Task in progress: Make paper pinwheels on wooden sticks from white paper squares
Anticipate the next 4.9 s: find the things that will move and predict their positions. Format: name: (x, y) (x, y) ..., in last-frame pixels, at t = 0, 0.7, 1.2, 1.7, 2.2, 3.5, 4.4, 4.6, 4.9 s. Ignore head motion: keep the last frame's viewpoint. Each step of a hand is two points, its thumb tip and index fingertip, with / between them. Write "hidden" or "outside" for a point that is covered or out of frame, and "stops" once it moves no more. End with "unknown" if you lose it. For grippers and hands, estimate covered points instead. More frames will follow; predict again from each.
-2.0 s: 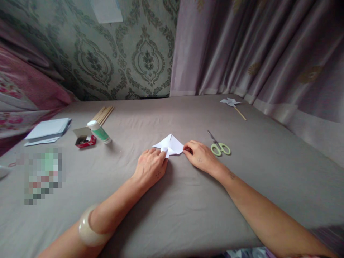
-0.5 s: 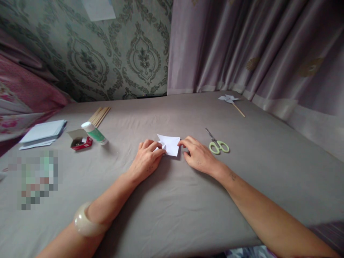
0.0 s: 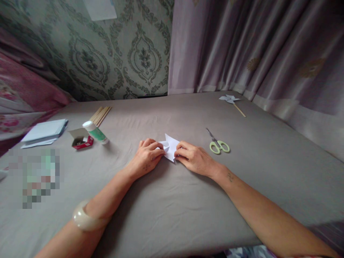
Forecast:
left hand: (163, 154)/(166, 155) (166, 157)/(169, 153) (166, 158)/(168, 156) (166, 158)/(168, 156) (166, 158)/(169, 156) (166, 158)/(169, 156) (169, 156)/(170, 155) stops
right hand: (177, 157)/(175, 158) (174, 157)/(172, 158) (175, 151)/(174, 148) (174, 150)/(174, 147) (174, 150)/(173, 147) (173, 149)/(168, 150) (176, 147)/(169, 149) (175, 146)/(169, 149) (179, 140)/(172, 142)

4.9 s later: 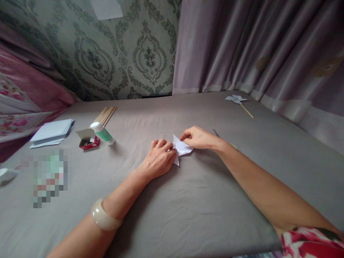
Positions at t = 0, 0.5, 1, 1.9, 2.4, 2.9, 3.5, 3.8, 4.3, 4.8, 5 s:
left hand: (177, 155)/(176, 156) (178, 153)/(178, 154) (177, 154)/(179, 152) (176, 162)/(173, 160) (170, 157)/(166, 160) (170, 155)/(170, 154) (170, 159)/(174, 157) (177, 163)/(177, 163) stops
right hand: (186, 142)/(179, 143) (199, 146)/(193, 143) (199, 148)/(192, 145) (194, 156)/(188, 149) (194, 160)/(184, 153) (188, 159)/(185, 157) (184, 167)/(183, 168) (183, 167)/(184, 168) (184, 164)/(182, 166) (183, 159)/(182, 157) (184, 158)/(182, 155)

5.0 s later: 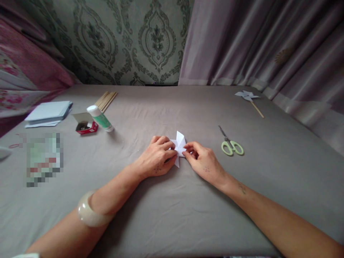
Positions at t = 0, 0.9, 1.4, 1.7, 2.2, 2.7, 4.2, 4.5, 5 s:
left hand: (177, 157)/(176, 158) (177, 157)/(177, 158) (177, 156)/(177, 158) (177, 156)/(178, 158) (177, 156)/(176, 159) (177, 156)/(176, 158) (181, 147)/(178, 153) (179, 142)/(180, 147) (164, 141)/(167, 141)
right hand: (184, 152)/(183, 149) (182, 151)/(181, 148) (181, 151)/(180, 152) (180, 151)/(177, 153) (181, 151)/(178, 155) (184, 153)/(179, 156) (203, 141)/(195, 138) (203, 141)/(195, 139) (186, 156)/(186, 156)

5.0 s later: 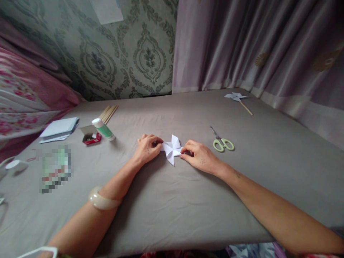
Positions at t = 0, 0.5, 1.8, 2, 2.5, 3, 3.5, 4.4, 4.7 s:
left hand: (160, 144)/(163, 144) (162, 145)/(164, 147) (122, 165)/(120, 168) (118, 164)/(118, 170) (52, 138)/(60, 156) (67, 129)/(71, 134) (84, 138)/(89, 136) (85, 142)/(91, 142) (90, 141)/(93, 143)
right hand: (181, 156)/(181, 156) (186, 148)/(185, 151) (190, 142)/(195, 142) (191, 142)/(194, 142) (191, 142)/(192, 142) (189, 143)/(193, 143) stops

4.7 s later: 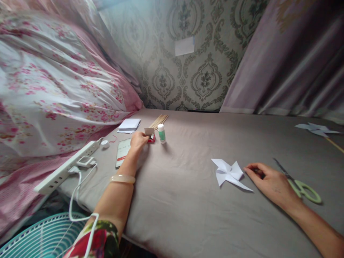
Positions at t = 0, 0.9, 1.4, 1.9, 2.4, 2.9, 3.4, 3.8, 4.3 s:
small metal thumbtack: hidden hidden hidden hidden (145, 130) (162, 126) (230, 160) (241, 166) (243, 169)
left hand: (148, 138)/(148, 139) (148, 136)/(148, 137) (149, 138)/(150, 138) (150, 134)/(150, 135) (147, 129)/(146, 131) (164, 128)/(161, 126) (233, 163)/(228, 159) (247, 171)/(242, 162) (225, 161)/(223, 162)
right hand: (245, 169)/(247, 170) (245, 169)/(246, 171) (244, 169)/(246, 170) (244, 169)/(246, 170) (244, 169)/(246, 170) (247, 165)/(247, 167) (250, 166)/(247, 166) (243, 169)/(237, 166) (243, 169)/(240, 169)

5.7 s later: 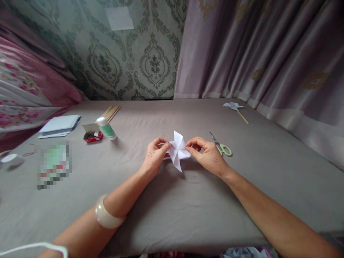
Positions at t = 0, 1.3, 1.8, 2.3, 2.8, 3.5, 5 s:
left hand: (174, 144)/(169, 144) (178, 145)/(180, 148) (178, 146)/(181, 148) (178, 147)/(181, 147) (179, 148)/(182, 147) (181, 151)/(182, 149) (183, 150)/(182, 149)

